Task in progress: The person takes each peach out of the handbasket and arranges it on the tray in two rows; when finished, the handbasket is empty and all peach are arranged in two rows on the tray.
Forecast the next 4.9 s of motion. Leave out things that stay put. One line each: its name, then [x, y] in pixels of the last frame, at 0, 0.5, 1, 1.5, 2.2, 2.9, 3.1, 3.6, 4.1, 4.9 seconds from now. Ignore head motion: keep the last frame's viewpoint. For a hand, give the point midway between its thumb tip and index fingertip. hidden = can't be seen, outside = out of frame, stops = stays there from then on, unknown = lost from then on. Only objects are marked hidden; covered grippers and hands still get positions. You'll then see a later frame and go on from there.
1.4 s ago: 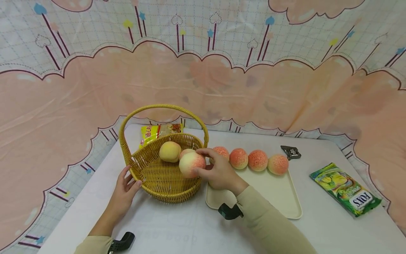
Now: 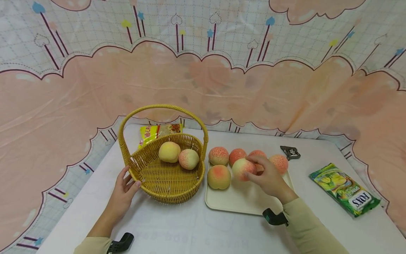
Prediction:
pink and cream peach: [244, 170] [244, 175] [243, 177] [243, 180] stops
right hand: [241, 166] [239, 171] [236, 173] [234, 175] [237, 180] [236, 173] [229, 172] [199, 171] [177, 162] [173, 157]

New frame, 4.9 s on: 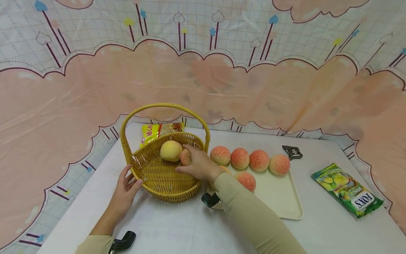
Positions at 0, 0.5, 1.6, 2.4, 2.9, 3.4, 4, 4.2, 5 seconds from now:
pink and pale green peach: [188, 157] [186, 160] [184, 171] [183, 175] [183, 168] [189, 167] [202, 168] [210, 168] [249, 167]
right hand: [175, 156] [175, 157] [174, 164] [174, 171] [174, 166] [180, 165] [196, 167] [204, 167] [246, 168]

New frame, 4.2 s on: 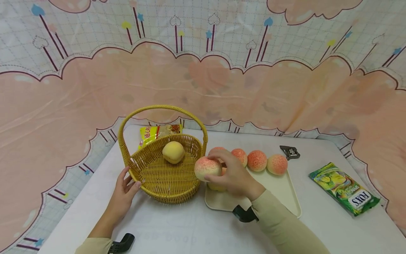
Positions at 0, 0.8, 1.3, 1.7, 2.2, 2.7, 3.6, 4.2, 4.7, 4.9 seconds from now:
pink and pale green peach: [207, 169] [246, 167] [261, 171] [266, 172] [265, 178] [264, 180] [265, 182] [266, 185] stops
right hand: [202, 168] [244, 168] [259, 172] [264, 171] [263, 177] [262, 180] [260, 178] [264, 180] [261, 181] [260, 182]

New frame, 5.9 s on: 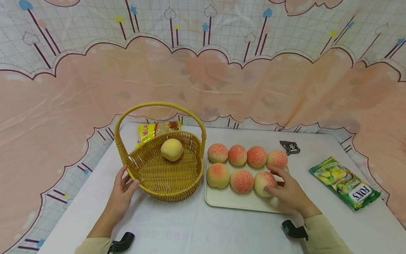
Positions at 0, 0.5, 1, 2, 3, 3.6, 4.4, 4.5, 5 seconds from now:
yellow peach with red blush: [172, 150] [172, 150] [172, 150] [171, 149] [171, 154] [170, 157] [168, 161] stops
right hand: [261, 176] [245, 169] [196, 164] [163, 148] [165, 150] [168, 152] [163, 159] stops

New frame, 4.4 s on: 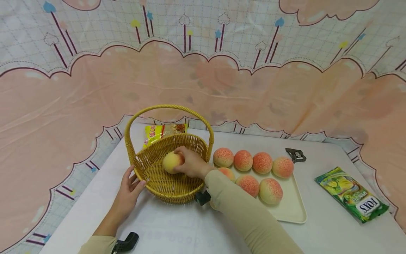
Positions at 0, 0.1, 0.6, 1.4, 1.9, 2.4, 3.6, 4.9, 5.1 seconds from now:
yellow peach with red blush: [174, 162] [174, 163] [173, 165] [189, 169] [215, 174] [250, 175] [300, 180] [297, 199] [297, 199]
right hand: [169, 161] [169, 161] [168, 161] [184, 166] [211, 172] [246, 174] [296, 178] [292, 195] [291, 194]

